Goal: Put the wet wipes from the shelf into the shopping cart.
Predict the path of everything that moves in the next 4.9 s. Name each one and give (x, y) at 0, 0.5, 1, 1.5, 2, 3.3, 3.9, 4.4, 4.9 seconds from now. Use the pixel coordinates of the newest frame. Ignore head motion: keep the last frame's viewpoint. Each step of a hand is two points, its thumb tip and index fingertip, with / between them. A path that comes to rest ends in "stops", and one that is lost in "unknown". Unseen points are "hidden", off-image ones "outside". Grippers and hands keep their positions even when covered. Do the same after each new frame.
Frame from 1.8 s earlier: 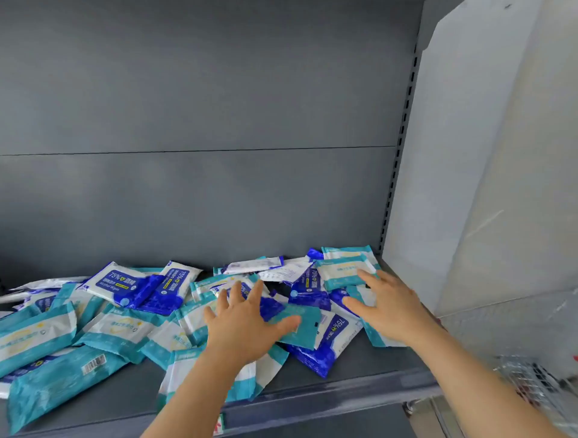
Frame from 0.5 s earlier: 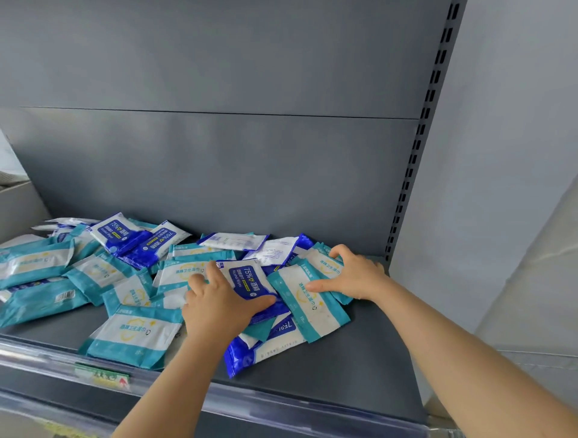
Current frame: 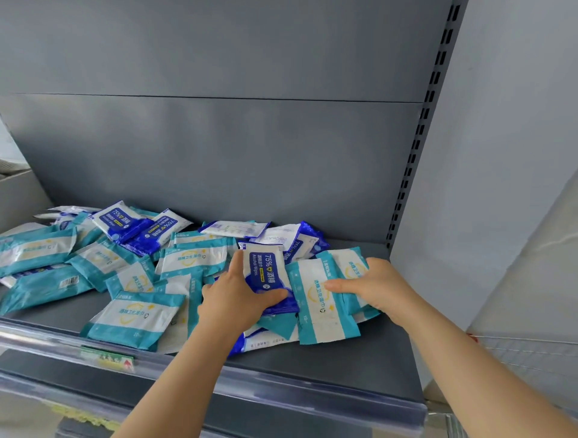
bunch of teal and blue wipe packs: (303, 296) (320, 313) (323, 318) (393, 324) outside (512, 429) (511, 427) outside outside
left hand: (289, 289)/(242, 247) (297, 303)/(260, 279) (311, 314)/(292, 275) (372, 312)/(347, 265) outside/(574, 318) (507, 423)/(486, 400) (497, 414)/(481, 399) (542, 369)/(524, 365) (460, 383)/(432, 367)
right hand: (322, 288)/(341, 279) (345, 305)/(363, 291) (345, 313)/(359, 301) (438, 331)/(451, 312) outside (533, 432)/(531, 431) (531, 428)/(533, 420) (560, 367)/(544, 356) (494, 366)/(454, 325)

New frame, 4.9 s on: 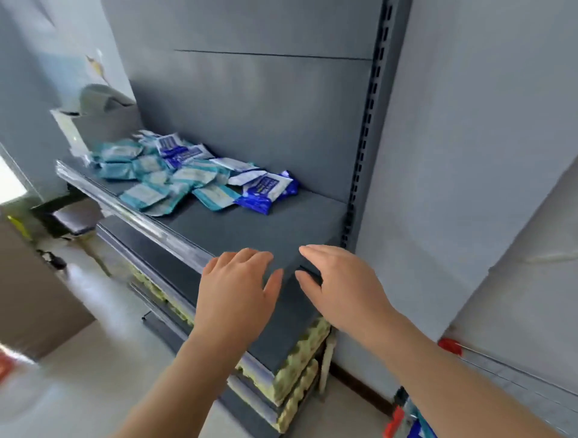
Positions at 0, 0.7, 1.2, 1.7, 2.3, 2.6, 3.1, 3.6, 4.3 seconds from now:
bunch of mostly blue and white wipe packs: (253, 182) (253, 182) (246, 191) (247, 181) (247, 192) (241, 184) (226, 131) (228, 153) (443, 326)
left hand: (277, 274)/(268, 261) (186, 176)/(178, 165) (209, 182)/(203, 164) (200, 168)/(203, 160) (225, 164)/(215, 159) (226, 165)/(221, 159) (215, 114)/(210, 107) (223, 139)/(217, 129) (445, 301)/(420, 268)
right hand: (296, 265)/(295, 237) (231, 175)/(256, 166) (237, 177)/(248, 170) (240, 159)/(253, 157) (234, 177)/(278, 178) (235, 173)/(251, 175) (227, 123)/(245, 115) (231, 145)/(252, 135) (467, 328)/(517, 319)

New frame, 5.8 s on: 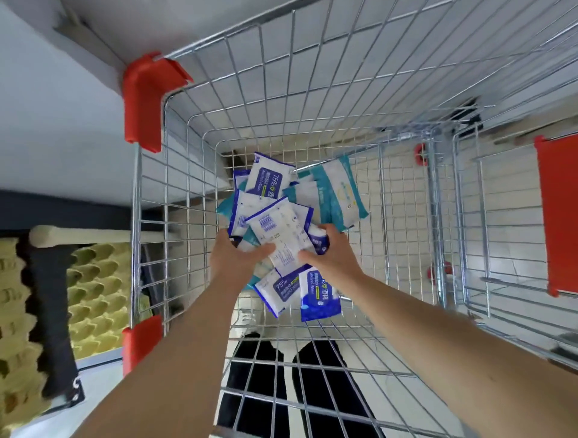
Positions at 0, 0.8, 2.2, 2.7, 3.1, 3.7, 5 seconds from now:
bunch of mostly blue and white wipe packs: (284, 251) (291, 287) stops
right hand: (296, 255)/(310, 234) (88, 365)/(115, 227) unknown

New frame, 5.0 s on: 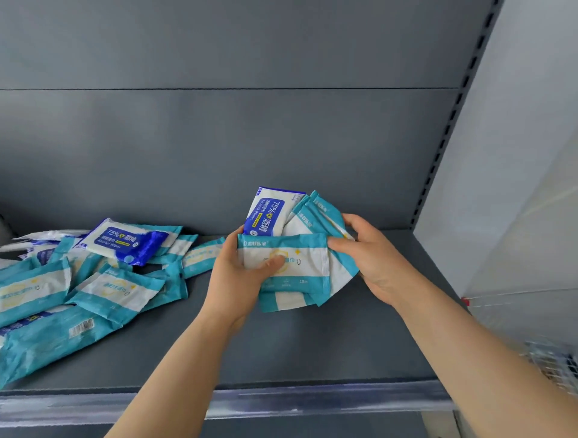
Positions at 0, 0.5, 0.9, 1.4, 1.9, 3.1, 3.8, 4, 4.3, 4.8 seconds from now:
bunch of mostly teal wipe packs: (294, 251) (480, 284) outside (529, 356) (475, 384) (464, 394) stops
bunch of teal wipe packs topped by a blue pack: (131, 266) (131, 266) (131, 266) (131, 266) (131, 266) (131, 266) (131, 266) (131, 266) (131, 266) (155, 263)
left hand: (283, 258)/(262, 226) (530, 299)/(497, 260) outside outside/(559, 321) (513, 356)/(495, 343) (553, 313)/(533, 307) (454, 413)/(397, 382) (293, 412)/(246, 383) (143, 333)/(113, 326) (132, 290)/(92, 277)
right hand: (324, 239)/(323, 219) outside outside outside (534, 357)/(532, 351) (561, 300)/(548, 291) (466, 375)/(416, 321) (347, 355)/(306, 306) (223, 286)/(220, 268) (164, 249)/(175, 230)

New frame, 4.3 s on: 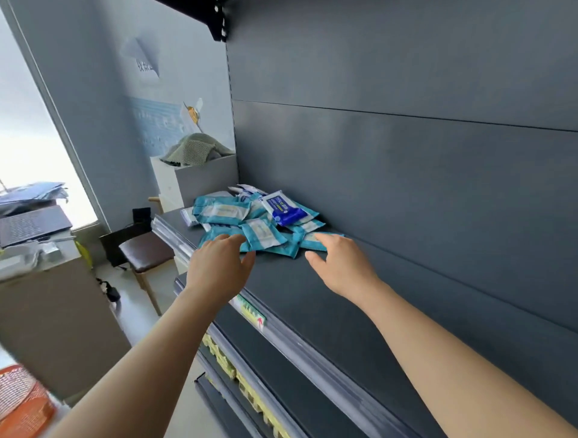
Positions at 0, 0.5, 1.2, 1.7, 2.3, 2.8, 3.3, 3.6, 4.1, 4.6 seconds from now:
bunch of teal wipe packs topped by a blue pack: (284, 224) (285, 224) (294, 210) (297, 235) (299, 235) (325, 243) (461, 363) outside hidden outside
left hand: (254, 247)/(245, 237) (267, 235)/(254, 218) (259, 236)/(254, 217) (264, 236)/(248, 226) (295, 228)/(278, 217) (313, 238)/(305, 218) (435, 331)/(440, 290) outside unknown
right hand: (309, 251)/(316, 242) (297, 220)/(310, 212) (307, 196)/(316, 201) (306, 242)/(333, 231) (302, 240)/(321, 221) (335, 250)/(357, 228) (477, 387)/(543, 366) unknown

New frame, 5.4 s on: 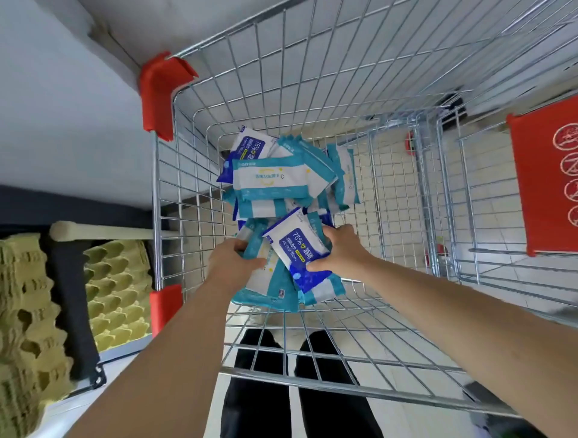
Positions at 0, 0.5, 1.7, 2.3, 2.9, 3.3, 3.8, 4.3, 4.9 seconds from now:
bunch of teal wipe packs topped by a blue pack: (289, 260) (272, 293) hidden hidden hidden hidden hidden hidden hidden
left hand: (265, 261)/(251, 247) (199, 248)/(195, 231) unknown
right hand: (305, 270)/(315, 235) (279, 264)/(273, 223) unknown

